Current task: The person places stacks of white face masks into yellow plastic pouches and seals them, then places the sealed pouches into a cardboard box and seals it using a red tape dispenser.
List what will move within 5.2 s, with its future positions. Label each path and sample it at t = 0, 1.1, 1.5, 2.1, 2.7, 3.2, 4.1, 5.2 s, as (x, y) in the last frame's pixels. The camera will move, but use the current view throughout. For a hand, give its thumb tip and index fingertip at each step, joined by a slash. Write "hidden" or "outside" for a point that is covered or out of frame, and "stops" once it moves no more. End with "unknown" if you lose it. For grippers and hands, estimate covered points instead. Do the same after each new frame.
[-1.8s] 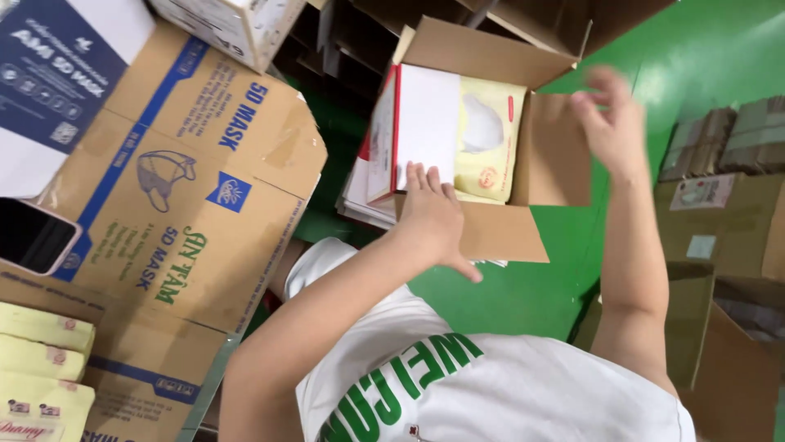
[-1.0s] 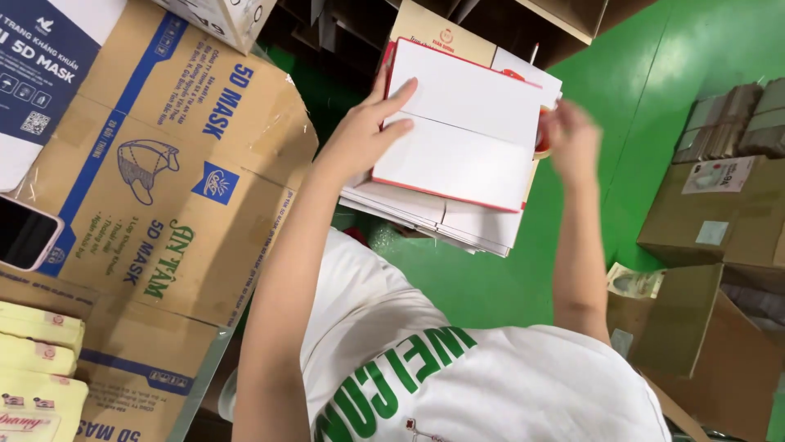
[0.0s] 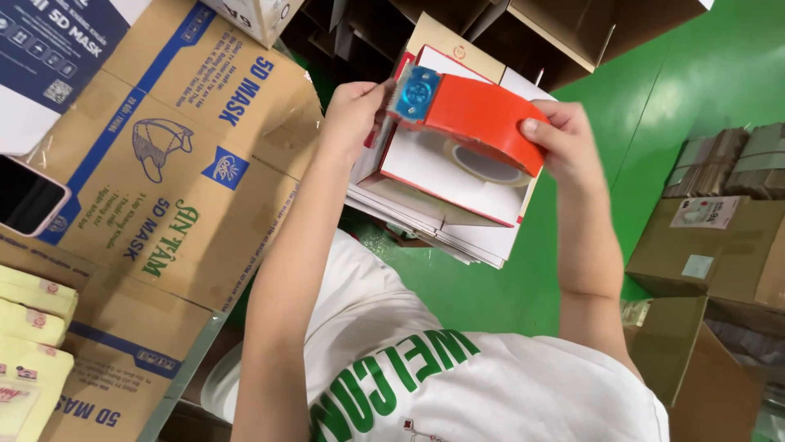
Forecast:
white and red cardboard box: (451, 153) (642, 67) hidden hidden hidden hidden hidden hidden
red tape dispenser: (476, 125) (529, 147) (544, 152) stops
white and red cardboard box: hidden hidden hidden (667, 57) (545, 67) (568, 63) (568, 145) (568, 145)
left hand: (381, 72)/(392, 94) (572, 151)/(581, 31) (511, 104)/(545, 18) (559, 121)/(619, 76) (487, 139)/(501, 121) (353, 176)/(360, 143) (84, 299)/(84, 307) outside
right hand: (535, 125)/(520, 122) (592, 161)/(688, 107) (659, 34)/outside (698, 46)/(714, 16) (609, 104)/(630, 71) (650, 117)/(663, 104) (225, 190)/(215, 189) (182, 166)/(169, 108)

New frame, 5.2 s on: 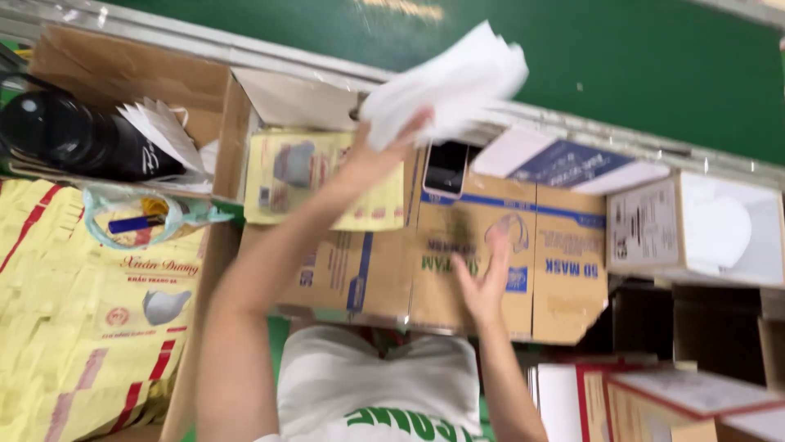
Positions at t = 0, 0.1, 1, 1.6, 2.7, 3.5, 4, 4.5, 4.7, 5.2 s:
stack of white face masks: (444, 86) (469, 178) (443, 266) (445, 258) (471, 251) (498, 283) (480, 314) hidden hidden hidden
yellow plastic pouch: (294, 176) (294, 176) (294, 176) (294, 176) (300, 183) (450, 247) (419, 308) (425, 302) (418, 305) (413, 313)
left hand: (417, 124)/(418, 101) (437, 194)/(440, 176) (433, 301)/(415, 221) (431, 290)/(423, 241) (345, 199)/(338, 199) (463, 299)/(458, 285) (454, 319)/(446, 303) (443, 280)/(440, 280) (441, 276)/(440, 276) (449, 296)/(453, 284)
right hand: (455, 257)/(488, 236) (461, 251)/(519, 236) (444, 288)/(459, 258) (435, 299)/(478, 256) (482, 270)/(490, 262) (490, 284)/(510, 281) (471, 332)/(489, 283) (476, 317)/(480, 295) (471, 309)/(475, 295) (458, 307)/(461, 302)

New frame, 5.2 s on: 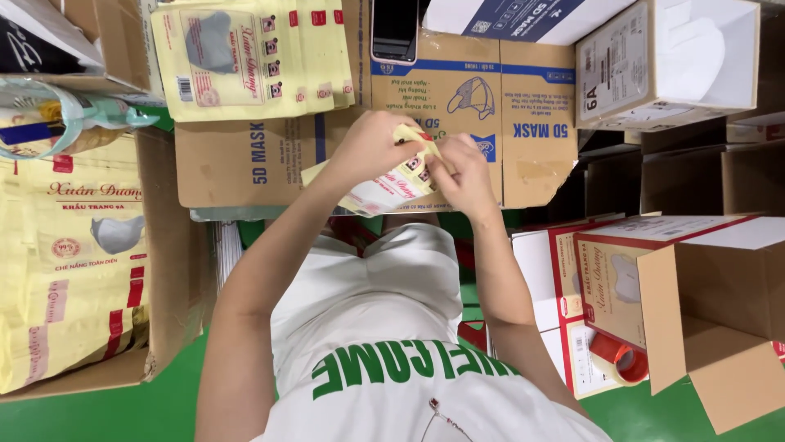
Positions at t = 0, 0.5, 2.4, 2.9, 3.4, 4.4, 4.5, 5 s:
yellow plastic pouch: (380, 174) (599, 63) (609, 77) stops
stack of white face masks: hidden hidden hidden hidden hidden outside outside (398, 104)
left hand: (417, 150)/(421, 137) (420, 147)/(413, 109) unknown
right hand: (430, 163)/(433, 158) (605, 76)/(649, 35) (430, 135)/(432, 132) (433, 139)/(435, 134) (429, 137)/(431, 134) (433, 129)/(447, 111) (413, 106)/(474, 55) (432, 155)/(447, 120)

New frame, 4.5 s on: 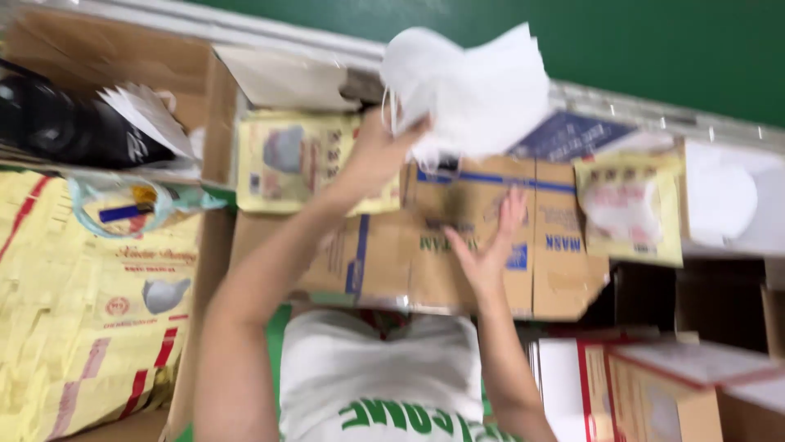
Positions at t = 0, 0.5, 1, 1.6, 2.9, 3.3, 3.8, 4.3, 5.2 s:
stack of white face masks: (466, 92) (435, 220) (448, 247) (448, 251) (451, 225) (460, 241) (428, 228) (430, 238) (422, 237)
left hand: (434, 120)/(432, 112) (429, 252)/(431, 235) (440, 279)/(420, 199) (436, 276)/(431, 228) (454, 257)/(453, 246) (447, 262)/(438, 221) (422, 241)/(410, 215) (407, 240)/(426, 226) (401, 238)/(419, 227)
right hand: (449, 225)/(507, 198) (461, 265)/(478, 237) (450, 273)/(454, 249) (427, 273)/(461, 232) (468, 254)/(473, 239) (442, 273)/(455, 242) (470, 270)/(493, 233) (466, 275)/(480, 237) (453, 270)/(462, 254)

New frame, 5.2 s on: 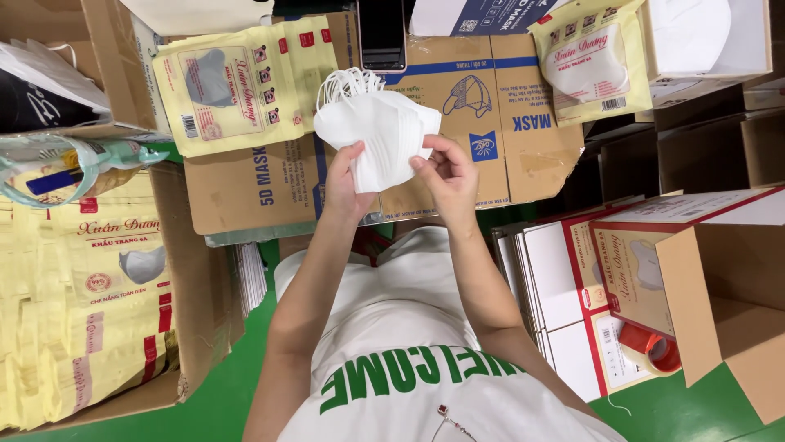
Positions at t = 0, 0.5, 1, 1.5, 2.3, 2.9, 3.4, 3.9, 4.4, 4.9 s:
stack of white face masks: (378, 135) (376, 133) (372, 132) (438, 128) (399, 130) (451, 158) (416, 182) hidden hidden hidden
yellow plastic pouch: (222, 92) (222, 92) (222, 92) (222, 92) (372, 82) (368, 170) (357, 185) (376, 171) (383, 184) (426, 139)
left hand: (357, 143)/(376, 128) (356, 143)/(375, 127) (359, 143)/(366, 125) (313, 106)/(303, 85) (373, 134)/(365, 118) (394, 180)/(388, 157) (393, 183)/(382, 159) (379, 140)/(382, 130) (395, 163)/(395, 152) (371, 131)/(369, 136)
right hand: (415, 161)/(421, 141) (419, 159)/(419, 144) (422, 160)/(451, 117) (463, 144)/(461, 126) (419, 147)/(434, 118) (450, 169)/(459, 134) (429, 192)/(424, 179) (436, 183)/(431, 167) (421, 178)/(423, 172) (463, 160)/(487, 112)

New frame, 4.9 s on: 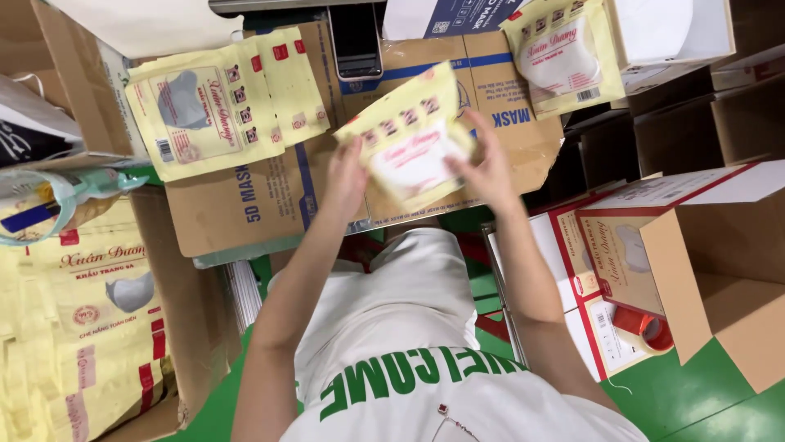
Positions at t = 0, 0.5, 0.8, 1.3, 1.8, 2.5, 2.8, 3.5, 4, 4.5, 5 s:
yellow plastic pouch: (408, 141) (544, 62) (548, 77) stops
stack of white face masks: hidden hidden outside outside (311, 115) (384, 154) (388, 153) (430, 138) (406, 131) (403, 144) (432, 157)
yellow plastic pouch: (196, 113) (196, 113) (196, 113) (196, 113) (196, 113) (196, 113) (196, 113) (196, 113) (197, 119) (341, 100) (352, 174)
left hand: (353, 139)/(352, 143) (343, 127)/(346, 115) outside outside (316, 132)/(313, 123) (393, 188)/(351, 113) (393, 185)/(357, 120) (308, 142)/(305, 129) (259, 130)/(251, 118) (343, 136)/(337, 130) (382, 182)/(378, 163)
right hand: (446, 160)/(465, 110) (497, 78)/(522, 49) (389, 171)/(387, 152) (394, 149)/(401, 122) (430, 147)/(446, 115) (379, 185)/(398, 129) (385, 188)/(420, 122) (441, 153)/(450, 124) (421, 144)/(424, 137) (421, 151)/(432, 130) (430, 171)/(433, 140)

